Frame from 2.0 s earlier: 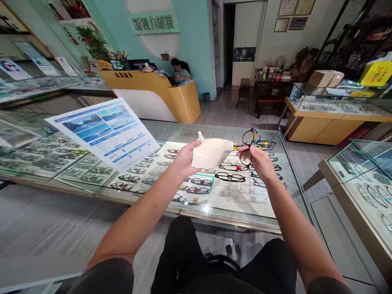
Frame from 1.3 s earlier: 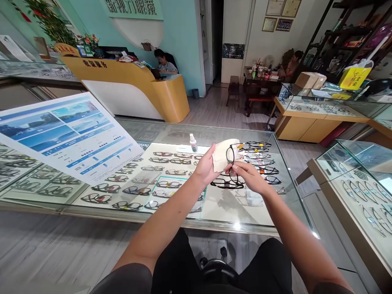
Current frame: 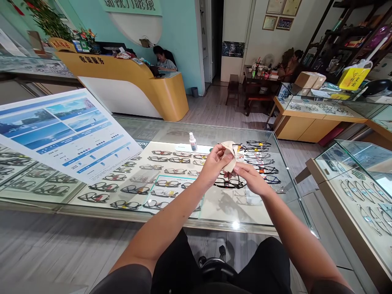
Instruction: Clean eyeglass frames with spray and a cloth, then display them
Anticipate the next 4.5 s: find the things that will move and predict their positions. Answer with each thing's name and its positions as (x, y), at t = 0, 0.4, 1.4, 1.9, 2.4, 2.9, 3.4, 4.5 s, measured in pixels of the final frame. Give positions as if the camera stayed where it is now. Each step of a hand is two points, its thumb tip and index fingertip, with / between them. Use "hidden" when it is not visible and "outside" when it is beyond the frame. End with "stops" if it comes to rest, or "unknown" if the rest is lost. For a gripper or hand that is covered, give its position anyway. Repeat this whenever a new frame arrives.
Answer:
left hand: (234, 154)/(230, 150) (236, 159)/(233, 159) (238, 166)/(232, 159) (234, 158)/(228, 165) (229, 152)/(226, 164) (231, 153)/(227, 168) (237, 165)/(233, 161) (226, 151)/(228, 158)

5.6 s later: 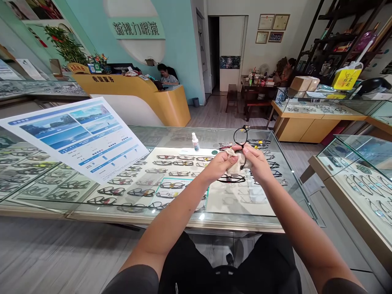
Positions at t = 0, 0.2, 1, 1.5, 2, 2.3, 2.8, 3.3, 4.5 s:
black round eyeglasses: (241, 147) (237, 143) (244, 139) (244, 141) (245, 140) (249, 137) (245, 145) (243, 151) (253, 91)
cream cleaning cloth: (233, 162) (232, 158) (238, 154) (241, 156) (241, 156) (226, 145) (207, 158) hidden hidden
left hand: (241, 158)/(233, 166) (239, 158)/(233, 157) (246, 151)/(243, 144) (243, 153)/(244, 149) (237, 144)/(238, 153) (221, 131)/(220, 144) (211, 147)/(207, 142) (240, 156)/(232, 132) (249, 103)/(219, 82)
right hand: (243, 149)/(232, 152) (237, 145)/(228, 148) (243, 143)/(235, 144) (244, 143)/(237, 145) (245, 142)/(239, 144) (253, 137)/(246, 138) (247, 143)/(244, 150) (244, 148)/(242, 157) (267, 107)/(286, 84)

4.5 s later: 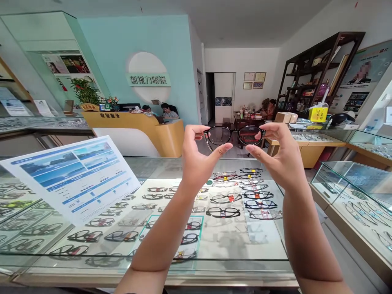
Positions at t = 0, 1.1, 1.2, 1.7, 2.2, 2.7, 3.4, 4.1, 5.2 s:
left hand: (232, 145)/(209, 129) (225, 138)/(207, 129) (224, 138)/(208, 129) (224, 140)/(211, 129) (225, 140)/(210, 132) (226, 139)/(211, 133) (221, 137)/(207, 128) (223, 139)/(206, 124) (223, 142)/(200, 126)
right hand: (246, 147)/(259, 130) (247, 143)/(253, 130) (247, 143)/(252, 130) (249, 142)/(253, 128) (248, 143)/(253, 131) (250, 142)/(255, 130) (246, 144)/(250, 130) (250, 142)/(257, 119) (244, 141)/(253, 121)

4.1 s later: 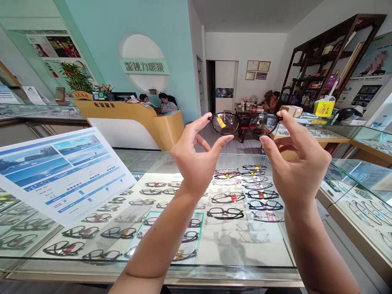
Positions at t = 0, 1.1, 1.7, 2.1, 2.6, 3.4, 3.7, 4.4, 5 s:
black round eyeglasses: (244, 123) (241, 125) (240, 124) (236, 122) (241, 125) (241, 126) (238, 126) (235, 131) (241, 136)
left hand: (232, 136)/(210, 115) (232, 140)/(203, 119) (231, 138)/(203, 116) (225, 132)/(203, 111) (230, 138)/(205, 117) (234, 137)/(209, 117) (234, 137)/(209, 116) (231, 138)/(213, 120) (239, 142)/(219, 119)
right hand: (267, 140)/(279, 111) (260, 139)/(270, 114) (265, 138)/(272, 115) (273, 136)/(273, 115) (279, 128)/(274, 116) (273, 131)/(272, 118) (269, 130)/(269, 120) (261, 135)/(260, 130) (257, 139)/(256, 130)

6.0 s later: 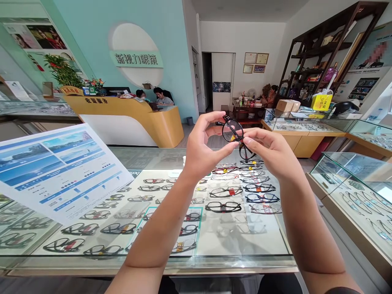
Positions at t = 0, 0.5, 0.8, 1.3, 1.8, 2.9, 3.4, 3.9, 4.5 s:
black round eyeglasses: (239, 139) (241, 133) (237, 132) (227, 165) (226, 181) stops
left hand: (243, 146)/(226, 115) (240, 137)/(236, 142) (243, 136)/(237, 141) (225, 164)/(225, 167) (225, 184)/(226, 183) (224, 175)/(226, 175) (233, 136)/(232, 140) (240, 135)/(236, 139) (238, 133)/(233, 137)
right hand: (242, 139)/(238, 143) (243, 134)/(243, 136) (236, 141)/(230, 137) (241, 141)/(245, 153) (238, 144)/(246, 159) (235, 145)/(247, 164) (258, 131)/(257, 138) (245, 138)/(253, 131) (245, 135)/(245, 133)

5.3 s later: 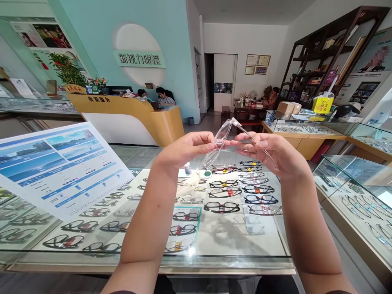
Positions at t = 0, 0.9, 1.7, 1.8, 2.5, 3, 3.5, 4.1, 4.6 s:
clear-framed eyeglasses: (222, 142) (238, 132) (210, 121) (213, 124) (235, 140) (247, 162) (233, 167) (219, 177) (226, 173)
small white spray bottle: (187, 169) (187, 169) (187, 169) (187, 169) (187, 169) (187, 167) (202, 170) (208, 180) (210, 180)
left hand: (219, 147)/(215, 151) (237, 137)/(230, 143) (208, 118)/(208, 127) (213, 124)/(209, 133) (232, 143)/(234, 146) (194, 166)/(186, 159) (201, 159)/(206, 169) (212, 165)/(214, 182) (213, 167)/(215, 182)
right hand: (252, 145)/(255, 151) (237, 139)/(239, 139) (238, 157)/(235, 161) (245, 147)/(236, 152) (224, 155)/(224, 149) (240, 165)/(236, 160) (232, 174)/(225, 174) (224, 182)/(214, 189) (229, 175)/(219, 181)

